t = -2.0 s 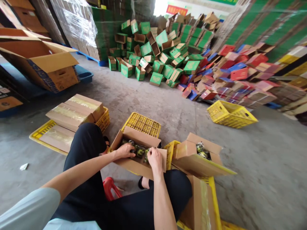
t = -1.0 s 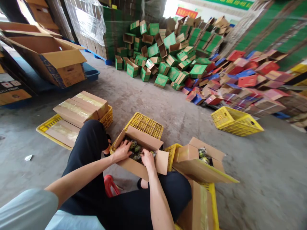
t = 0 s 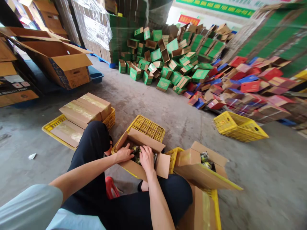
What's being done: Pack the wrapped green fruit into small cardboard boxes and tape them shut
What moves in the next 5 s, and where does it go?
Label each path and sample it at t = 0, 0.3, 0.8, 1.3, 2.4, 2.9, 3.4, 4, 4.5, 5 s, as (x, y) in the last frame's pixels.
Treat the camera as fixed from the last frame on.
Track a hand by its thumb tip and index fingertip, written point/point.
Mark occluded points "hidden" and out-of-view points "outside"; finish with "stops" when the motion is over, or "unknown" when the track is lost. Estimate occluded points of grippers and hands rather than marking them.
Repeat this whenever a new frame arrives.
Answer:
left hand: (134, 155)/(132, 152) (131, 156)/(129, 155) (130, 156)/(130, 153) (127, 150)/(128, 150) (131, 154)/(129, 151) (132, 162)/(128, 160) (132, 160)/(128, 160) (132, 159)/(130, 159) (132, 159)/(130, 158) (136, 149)/(134, 150)
right hand: (143, 152)/(140, 147) (142, 151)/(139, 151) (144, 149)/(143, 150) (147, 162)/(139, 158) (149, 155)/(145, 149) (139, 149)/(136, 146) (131, 147)/(129, 145) (133, 151)/(131, 146) (137, 150)/(134, 148) (140, 151)/(136, 146)

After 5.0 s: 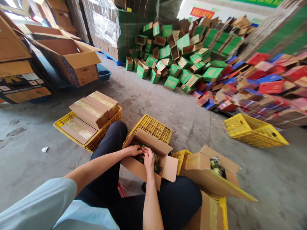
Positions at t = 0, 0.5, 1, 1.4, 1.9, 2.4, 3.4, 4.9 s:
plastic-wrapped green fruit: hidden hidden hidden hidden hidden (150, 158) (156, 154) (153, 157)
left hand: (142, 151)/(140, 151) (137, 155)/(137, 152) (138, 154)/(139, 155) (136, 154)/(139, 152) (137, 152)/(139, 150) (145, 161)/(148, 150) (149, 154)/(151, 148) (149, 151)/(146, 154)
right hand: (146, 152)/(143, 147) (140, 159)/(140, 159) (150, 159)/(147, 158) (149, 160)/(148, 160) (143, 159)/(141, 166) (153, 161)/(154, 153) unknown

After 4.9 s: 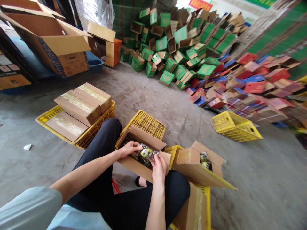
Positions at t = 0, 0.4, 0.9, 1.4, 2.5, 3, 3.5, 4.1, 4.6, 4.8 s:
plastic-wrapped green fruit: (148, 154) (146, 152) (147, 152) (147, 152) (154, 143) (153, 142) stops
left hand: (143, 148)/(140, 151) (144, 145)/(139, 149) (144, 150)/(144, 146) (145, 150)/(145, 148) (149, 137)/(149, 136) (152, 137)/(148, 141) (152, 134)/(149, 140) (152, 137)/(148, 139) (151, 134)/(149, 134) (153, 140)/(152, 138)
right hand: (155, 153)/(155, 154) (156, 153)/(157, 154) (155, 154)/(156, 154) (156, 153)/(156, 154) (163, 140)/(163, 143) (159, 140)/(159, 142) (158, 141)/(158, 145) (158, 141)/(157, 142) (153, 144)/(153, 139) (155, 141)/(154, 141)

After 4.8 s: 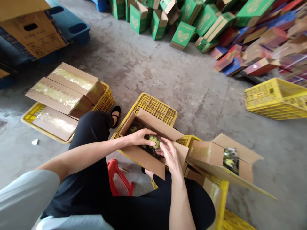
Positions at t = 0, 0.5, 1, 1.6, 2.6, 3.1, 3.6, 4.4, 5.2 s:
plastic-wrapped green fruit: (154, 142) (154, 143) (156, 143) (157, 140) (165, 143) (159, 145) hidden hidden hidden
plastic-wrapped green fruit: hidden hidden hidden hidden hidden hidden (156, 150) (160, 144) (161, 143)
left hand: (157, 142)/(156, 136) (156, 135)/(151, 140) (157, 133)/(154, 139) (158, 137)/(154, 136) (150, 150)/(155, 153) (152, 146)/(153, 148) (150, 143)/(156, 143) (160, 150)/(158, 145) (161, 137)/(156, 142)
right hand: (160, 142)/(159, 138) (163, 142)/(161, 144) (166, 141)/(164, 142) (161, 144)/(164, 134) (166, 143)/(163, 138) (161, 153)/(155, 148) (163, 150)/(159, 149) (165, 142)/(166, 136) (160, 146)/(163, 135)

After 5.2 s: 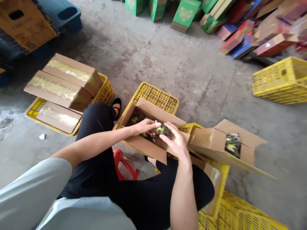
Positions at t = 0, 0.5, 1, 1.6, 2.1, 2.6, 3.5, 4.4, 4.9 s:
plastic-wrapped green fruit: (163, 130) (165, 133) (162, 131) (165, 132) (164, 135) (158, 137) hidden hidden hidden
left hand: (163, 124)/(158, 131) (165, 131)/(165, 127) (164, 128)/(157, 130) (160, 135)/(165, 126) (160, 131)/(162, 127) (148, 137)/(154, 140) (160, 122)/(159, 118) (161, 119)/(157, 123) (164, 122)/(165, 123)
right hand: (162, 133)/(164, 123) (171, 127)/(165, 127) (161, 132)/(163, 123) (169, 129)/(167, 122) (167, 133)/(170, 124) (164, 141)/(159, 141) (169, 128)/(168, 128) (162, 132)/(166, 119) (173, 125)/(168, 127)

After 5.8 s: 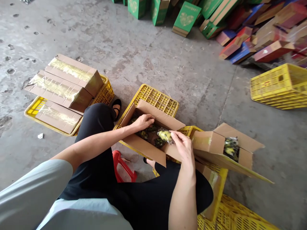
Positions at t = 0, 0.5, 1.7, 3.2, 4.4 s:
plastic-wrapped green fruit: (165, 135) (157, 138) hidden hidden hidden
plastic-wrapped green fruit: hidden hidden (157, 129) (161, 129) (164, 131)
left hand: (154, 120)/(156, 121) (149, 133)/(151, 129) (161, 124)/(160, 125) (161, 121)/(155, 125) (146, 126)/(149, 129)
right hand: (170, 132)/(167, 132) (159, 137)/(155, 136) (166, 129)/(165, 127) (177, 127)/(171, 125) (174, 130)/(172, 129)

